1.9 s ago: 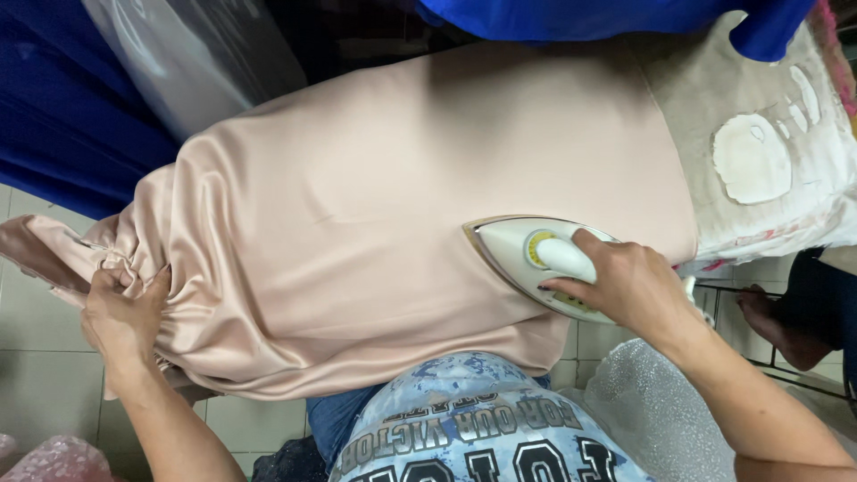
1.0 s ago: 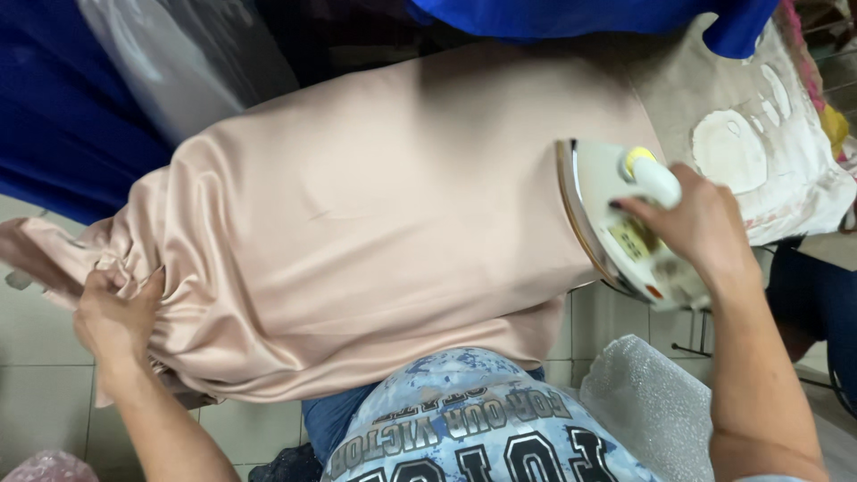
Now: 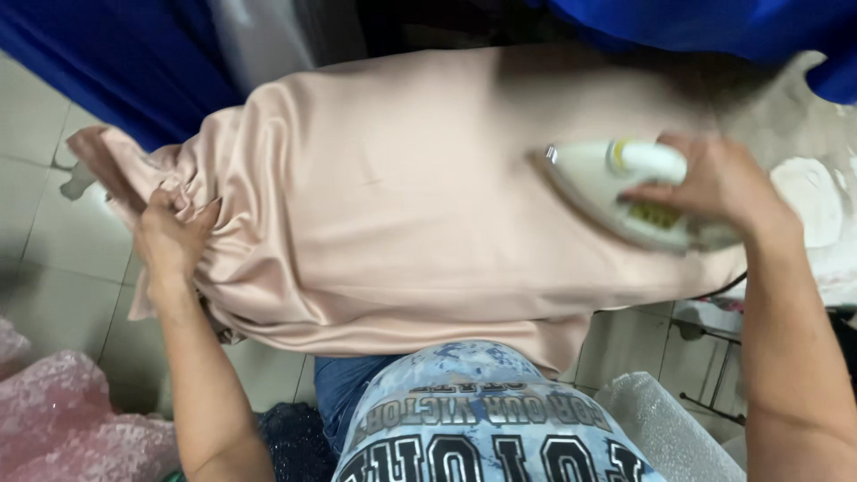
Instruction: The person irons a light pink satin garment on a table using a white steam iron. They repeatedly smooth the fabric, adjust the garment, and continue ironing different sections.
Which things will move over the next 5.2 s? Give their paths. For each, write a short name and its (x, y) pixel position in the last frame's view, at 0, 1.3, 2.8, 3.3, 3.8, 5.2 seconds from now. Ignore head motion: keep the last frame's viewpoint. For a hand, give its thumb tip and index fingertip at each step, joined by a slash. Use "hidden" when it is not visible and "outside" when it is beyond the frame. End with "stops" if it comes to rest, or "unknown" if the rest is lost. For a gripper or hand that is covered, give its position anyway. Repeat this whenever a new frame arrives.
white steam iron: (636, 190) (425, 247) (339, 159) (319, 155) (268, 217) (425, 140)
light pink satin garment: (415, 208) (428, 204) (428, 224) (422, 223) (429, 227) (418, 224)
left hand: (213, 203)/(178, 207) (217, 206)/(189, 209) (136, 180)/(136, 190) (120, 175)/(120, 192) (128, 181)/(133, 188) (120, 180)/(127, 184)
right hand: (626, 191)/(650, 164) (408, 278)/(403, 233) (292, 173)/(309, 122) (286, 167)/(293, 120) (235, 248)/(226, 201) (398, 144)/(412, 95)

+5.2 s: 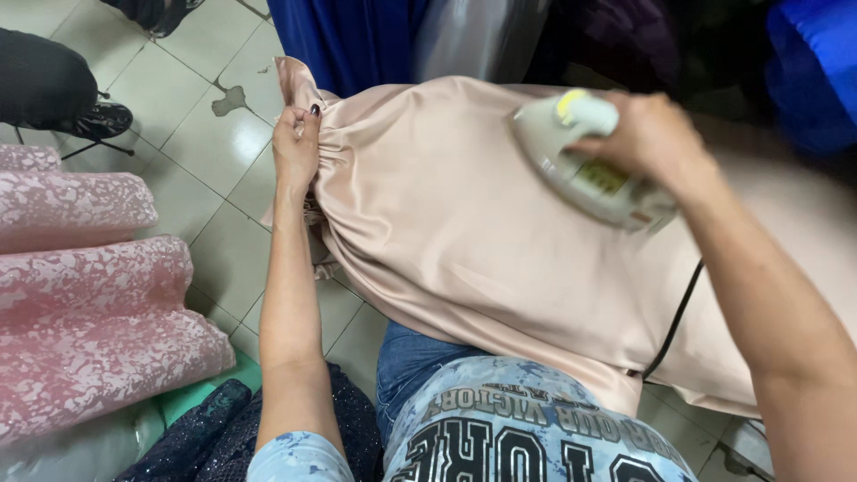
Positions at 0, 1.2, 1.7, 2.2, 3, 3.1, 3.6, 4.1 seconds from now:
white steam iron: (596, 161) (769, 219) (592, 208) (640, 274) (551, 168) (544, 206) (822, 309) outside
light pink satin garment: (536, 238) (532, 227) (544, 234) (541, 231) (544, 233) (542, 232) (522, 219) (518, 221)
left hand: (312, 109)/(313, 115) (306, 105)/(307, 122) (309, 112)/(310, 118) (311, 111)/(312, 123) (309, 112)/(310, 128) (309, 115)/(310, 126) (306, 114)/(304, 124) (307, 123)/(307, 133)
right hand: (572, 156)/(598, 118) (754, 203)/(799, 199) (556, 212)/(587, 178) (621, 269)/(649, 249) (515, 161)/(545, 140) (506, 206)/(537, 178) (802, 284)/(841, 278) outside

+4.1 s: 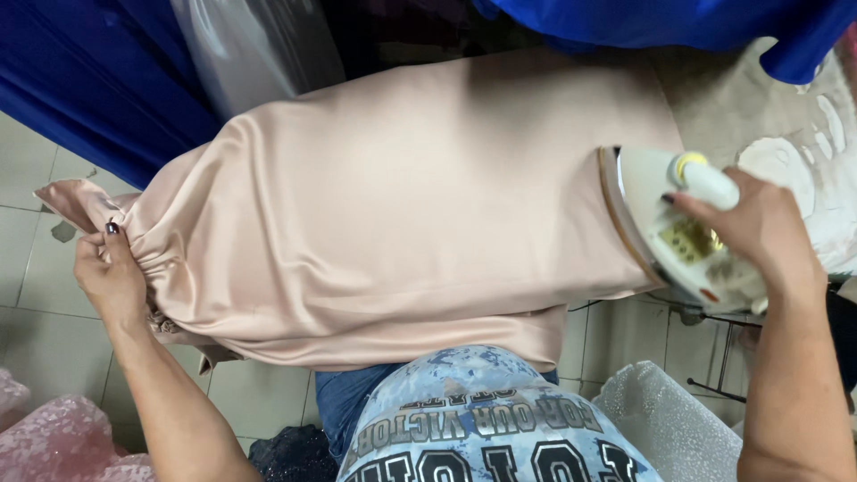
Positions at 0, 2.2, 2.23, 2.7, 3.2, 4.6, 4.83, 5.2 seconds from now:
white steam iron: (683, 225) hidden hidden hidden hidden hidden (766, 131) (766, 131)
light pink satin garment: (388, 221) (441, 199) (438, 199) (285, 232) (376, 210) (443, 219) (449, 214) (409, 214)
left hand: (107, 231)/(113, 241) (197, 306)/(187, 306) (192, 307)/(184, 310) outside (88, 220)/(79, 219) (163, 207)/(114, 202) (150, 227)/(137, 210) (87, 242)/(74, 229)
right hand: (677, 194)/(706, 188) (650, 200)/(663, 179) (632, 217)/(658, 179) (486, 120)/(510, 73) (575, 153)/(615, 126) (743, 268)/(749, 288) (731, 290)/(746, 288) (696, 332)/(706, 317)

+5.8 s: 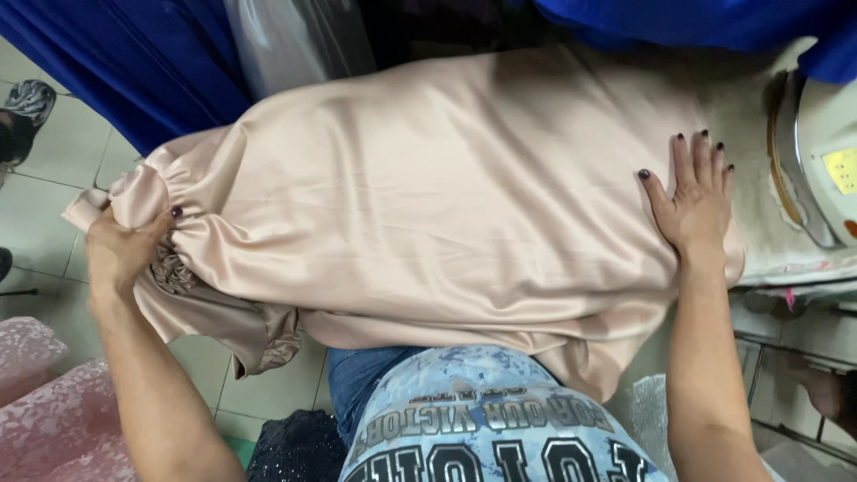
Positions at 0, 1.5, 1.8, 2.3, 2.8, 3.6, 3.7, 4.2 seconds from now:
white steam iron: (822, 161) outside (794, 261) (758, 130) (756, 230) (725, 107) (726, 135) (692, 207)
light pink satin garment: (422, 217) (440, 224) (432, 221) (436, 222) (434, 218) (428, 216) (432, 214) (423, 222)
left hand: (167, 217)/(143, 206) (204, 225)/(142, 226) (215, 230)/(153, 220) (215, 234)/(149, 225) (214, 232)/(153, 225) (215, 227)/(145, 208) (214, 228)/(152, 218) (215, 234)/(155, 226)
right hand: (646, 174)/(673, 136) outside (818, 209)/(854, 207) (777, 79)/(827, 100) (763, 181)/(801, 195) (738, 46)/(786, 41) (728, 85)/(778, 83) (701, 172)/(740, 176)

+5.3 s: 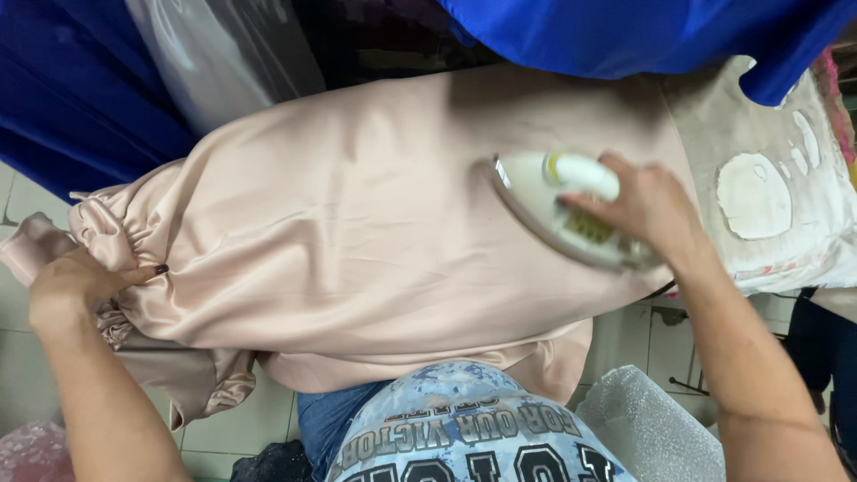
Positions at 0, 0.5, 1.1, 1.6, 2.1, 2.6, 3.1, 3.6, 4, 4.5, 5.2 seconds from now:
white steam iron: (578, 208) (550, 147) (525, 233) (525, 233) (525, 233) (525, 233) (514, 220) (704, 166) (706, 231) (656, 106) (603, 162)
left hand: (156, 270)/(91, 279) (160, 267)/(97, 273) (158, 267)/(89, 269) (151, 269)/(49, 246) (151, 268)/(77, 269) (152, 267)/(81, 267) (162, 264)/(99, 269) (159, 265)/(97, 272) (153, 271)/(84, 275) (154, 266)/(82, 267) (158, 266)/(88, 273)
right hand: (570, 202)/(594, 181) (531, 132)/(562, 109) (609, 113)/(598, 107) (561, 152)/(559, 130) (569, 135)/(568, 131) (641, 124)/(659, 120) (508, 205)/(556, 195) (720, 118)/(760, 133) (730, 199)/(769, 201) (651, 66)/(704, 71) (596, 144)/(640, 132)

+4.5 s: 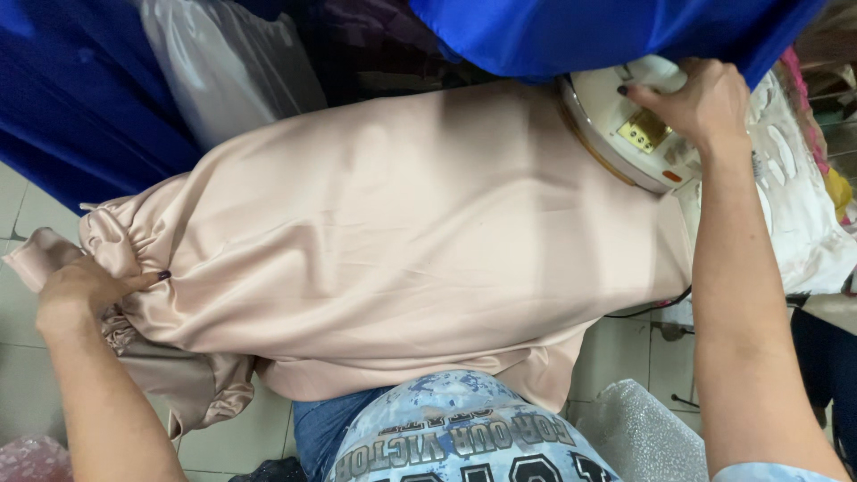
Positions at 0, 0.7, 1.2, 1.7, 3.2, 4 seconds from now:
white steam iron: (640, 123) (591, 176) (562, 124) (524, 162) (253, 221) (312, 245)
light pink satin garment: (386, 244) (380, 247) (384, 246) (383, 246) (403, 247) (395, 245)
left hand: (157, 278)/(88, 279) (161, 278)/(93, 285) (163, 274)/(102, 282) (163, 275)/(99, 277) (91, 233)/(101, 241) (112, 233)/(112, 236)
right hand: (633, 86)/(682, 91) (582, 158)/(624, 147) (544, 109)/(582, 71) (506, 157)/(550, 139) (196, 248)/(222, 195) (274, 259)/(281, 223)

